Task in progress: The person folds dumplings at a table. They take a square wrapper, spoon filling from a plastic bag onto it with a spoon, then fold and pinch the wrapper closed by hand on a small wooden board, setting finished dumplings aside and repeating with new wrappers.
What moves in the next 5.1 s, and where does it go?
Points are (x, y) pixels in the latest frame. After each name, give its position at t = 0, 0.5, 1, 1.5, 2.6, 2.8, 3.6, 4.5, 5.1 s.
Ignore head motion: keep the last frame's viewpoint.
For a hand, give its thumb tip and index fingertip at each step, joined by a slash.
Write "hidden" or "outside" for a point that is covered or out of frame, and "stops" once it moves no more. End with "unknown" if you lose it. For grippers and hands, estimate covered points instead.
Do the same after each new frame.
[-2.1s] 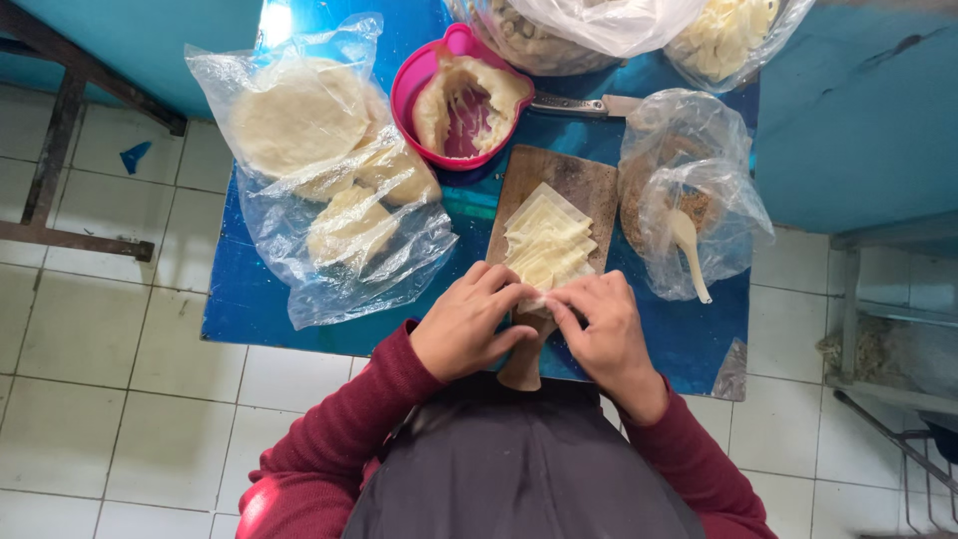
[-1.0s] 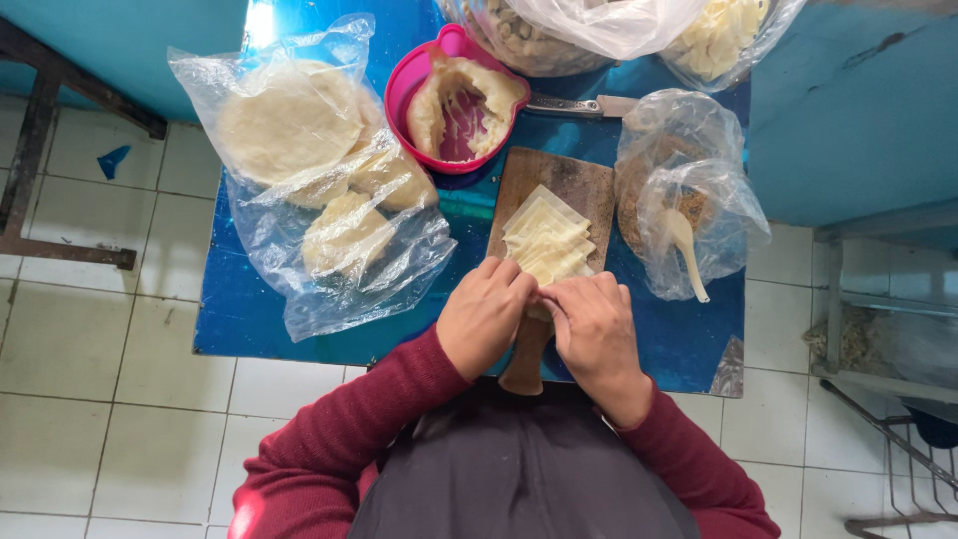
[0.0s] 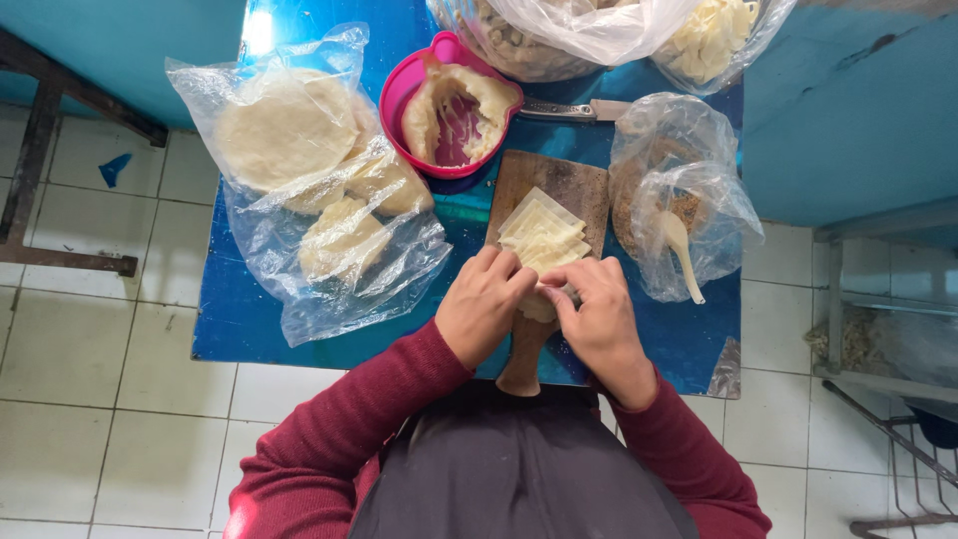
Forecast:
cream plastic spoon: (681, 249) (681, 249) (681, 249) (681, 249) (673, 244) (670, 247) (694, 241) (711, 250) (568, 291)
dumpling wrapper: (539, 287) (534, 282) (531, 276) (525, 267) hidden hidden hidden hidden hidden
left hand: (516, 297)/(524, 285) (513, 292)/(518, 281) (510, 290)/(521, 275) (517, 285)/(518, 250) outside outside (488, 301)/(478, 283) (500, 295)/(486, 281) (505, 294)/(487, 280)
right hand: (552, 289)/(548, 279) (545, 284)/(542, 276) (542, 283)/(540, 273) (546, 286)/(533, 259) (669, 265)/(688, 251) (671, 267)/(685, 252) (706, 257)/(709, 249) (735, 264)/(739, 253) (606, 309)/(601, 291)

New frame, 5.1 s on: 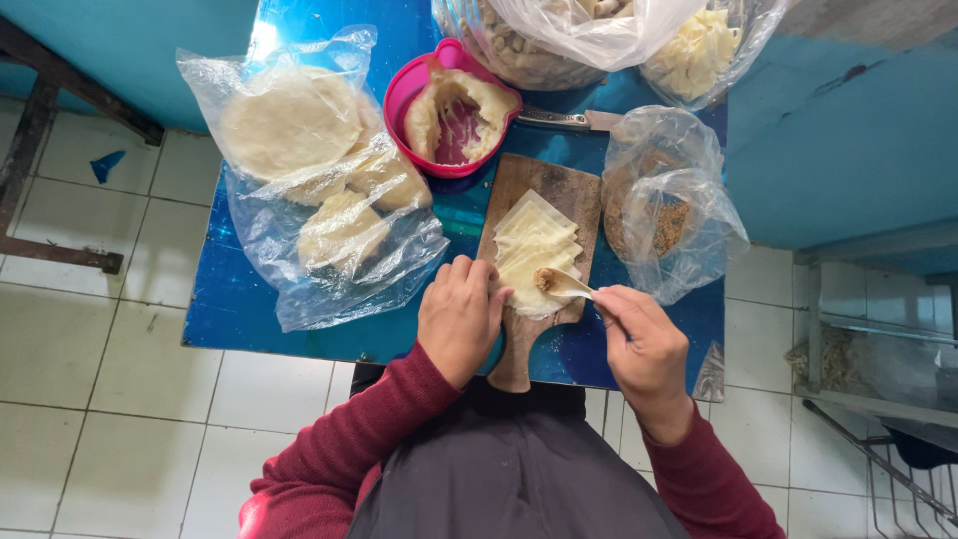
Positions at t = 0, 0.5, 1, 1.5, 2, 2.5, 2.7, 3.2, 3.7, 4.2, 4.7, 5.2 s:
cream plastic spoon: (570, 287) (564, 283) (558, 284) (675, 263) (675, 239) stops
dumpling wrapper: (536, 287) (536, 287) (537, 296) (539, 295) (542, 297) (542, 299) (542, 298) (541, 303) (544, 305) (532, 308) (540, 298) (542, 291)
left hand: (509, 292)/(492, 278) (506, 288)/(492, 282) (509, 291)/(509, 273) (518, 291)/(516, 269) (528, 300)/(533, 266) (529, 301)/(530, 291) (529, 302)/(535, 288) (533, 320)/(535, 301) (534, 324)/(531, 299) (503, 321)/(529, 297) (524, 300)/(530, 292) (518, 291)/(525, 280)
right hand: (604, 308)/(600, 291) (609, 319)/(590, 299) (611, 323)/(586, 300) (709, 299)/(711, 288) (566, 306)/(576, 298) (561, 305)/(573, 307) (557, 307)/(566, 301) (558, 307)/(559, 287) (583, 311)/(563, 292) (547, 312)/(545, 303) (546, 317)/(551, 297) (545, 293)/(552, 284)

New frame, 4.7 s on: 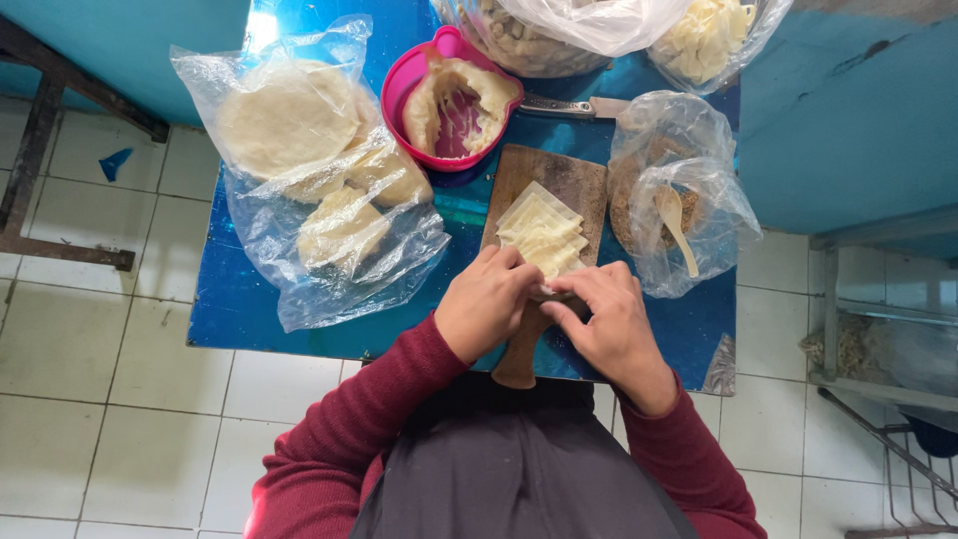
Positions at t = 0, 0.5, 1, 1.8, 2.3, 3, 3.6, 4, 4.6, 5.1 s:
dumpling wrapper: (543, 292) (544, 284) (538, 299) (537, 310) (533, 310) (534, 302) (535, 292) (536, 285) (535, 271) (553, 257)
left hand: (528, 292)/(534, 285) (522, 284)/(529, 273) (507, 308)/(523, 298) (508, 316)/(523, 307) (506, 325)/(523, 307) (504, 317)/(517, 303) (520, 310)/(526, 295) (515, 303)/(524, 286) (520, 296)/(531, 255) (523, 291)/(537, 238)
right hand: (550, 310)/(555, 289) (550, 285)/(556, 276) (547, 302)/(551, 293) (544, 306)/(551, 301) (544, 311)/(539, 299) (543, 300)/(546, 293) (549, 298)/(540, 288) (547, 294)/(544, 286) (553, 294)/(540, 270) (575, 259)/(581, 241)

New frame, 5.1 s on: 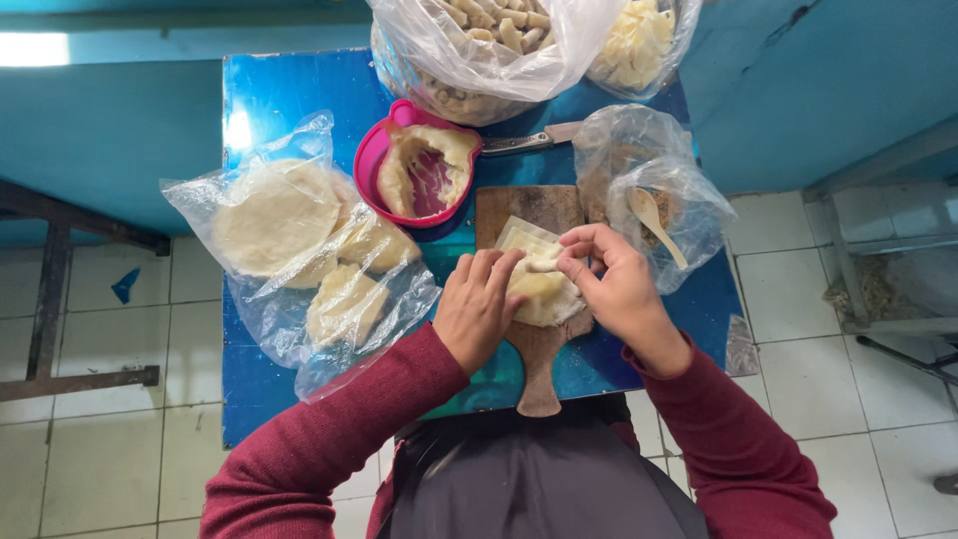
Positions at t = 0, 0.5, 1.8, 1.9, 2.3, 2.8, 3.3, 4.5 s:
cream plastic spoon: (654, 223) (654, 223) (669, 223) (677, 224) (700, 217) (649, 178) (658, 206) (639, 270)
dumpling wrapper: (540, 264) (555, 292) hidden hidden hidden hidden hidden hidden
left hand: (522, 302)/(521, 250) (546, 305)/(546, 277) (516, 312)/(500, 302) (516, 311)/(499, 303) (517, 308)/(505, 295) (521, 308)/(506, 298) (518, 306)/(502, 296) (515, 306)/(513, 300)
right hand: (561, 260)/(563, 243) (618, 259)/(613, 255) (706, 227)/(702, 223) (719, 231)/(714, 227) (740, 226)/(736, 221) (667, 180)/(657, 167) (690, 207)/(681, 199) (700, 276)/(687, 266)

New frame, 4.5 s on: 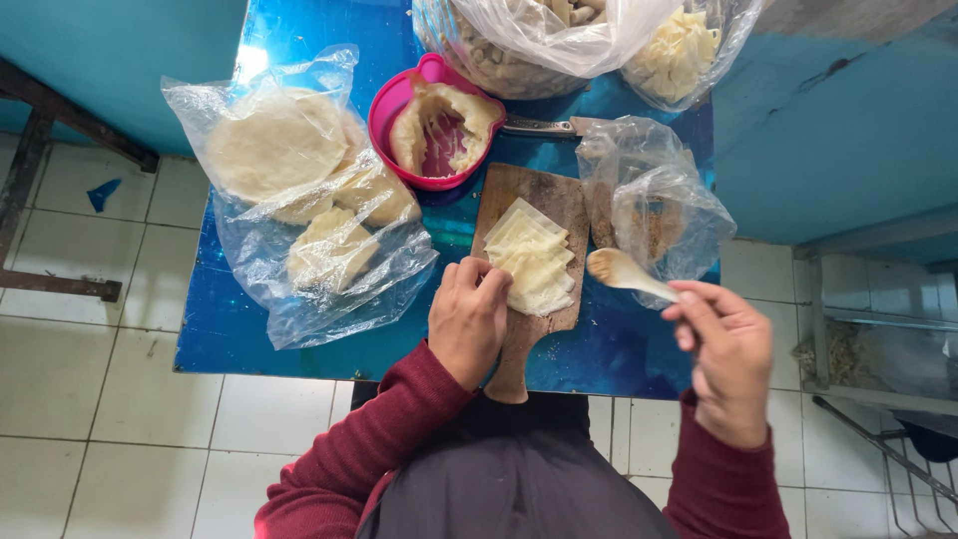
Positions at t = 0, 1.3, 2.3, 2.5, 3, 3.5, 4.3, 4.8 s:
cream plastic spoon: (632, 277) (660, 265) stops
left hand: (505, 288)/(505, 281) (523, 287)/(531, 256) (516, 313)/(542, 295) (517, 313)/(537, 299) (520, 314)/(533, 296) (524, 302)/(524, 297) (526, 308)/(522, 297) (522, 301)/(519, 286)
right hand: (687, 295)/(677, 284) (674, 296)/(693, 279) (567, 307)/(571, 295) (579, 303)/(585, 289) (551, 332)/(547, 304) (553, 302)/(555, 291) (544, 305)/(548, 295) (546, 295)/(556, 291)

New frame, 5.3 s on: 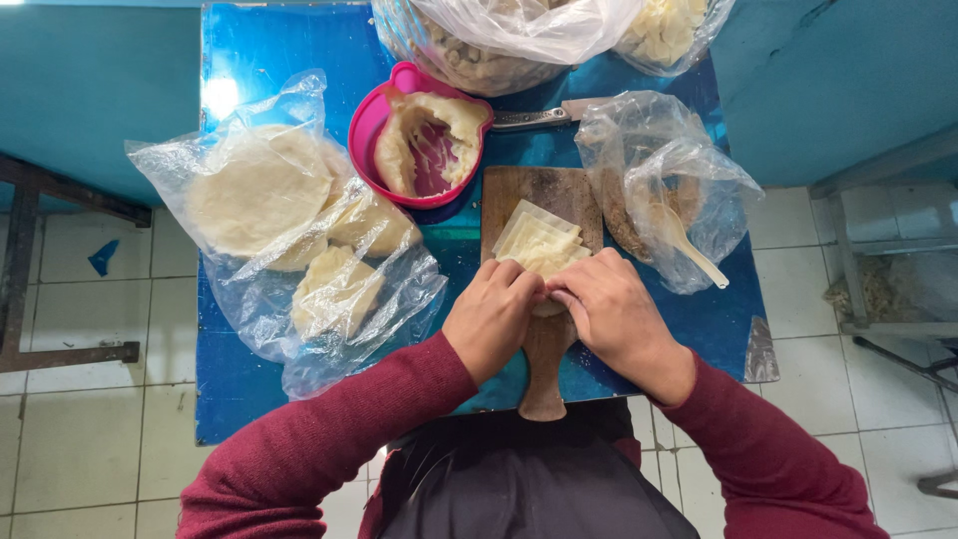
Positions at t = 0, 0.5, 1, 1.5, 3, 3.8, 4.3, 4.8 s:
cream plastic spoon: (686, 244) (686, 244) (686, 244) (686, 244) (686, 244) (686, 244) (655, 232) (697, 197)
plastic bag of brown filling: (662, 187) (662, 187) (662, 187) (662, 187) (662, 187) (662, 187) (662, 187) (633, 180)
dumpling wrapper: (546, 292) (545, 288) (542, 297) (537, 301) (528, 271) (541, 281) hidden hidden
left hand: (527, 304)/(536, 296) (521, 300)/(533, 291) (516, 313)/(529, 299) (530, 310)/(528, 299) (521, 289)/(519, 261) (533, 313)/(562, 280) outside (588, 133)/(549, 92)
right hand: (560, 296)/(555, 289) (555, 285)/(553, 279) (557, 306)/(550, 297) (553, 310)/(551, 296) (553, 288)/(537, 259) (605, 284)/(599, 260) (661, 249)/(680, 234) (693, 214)/(707, 185)

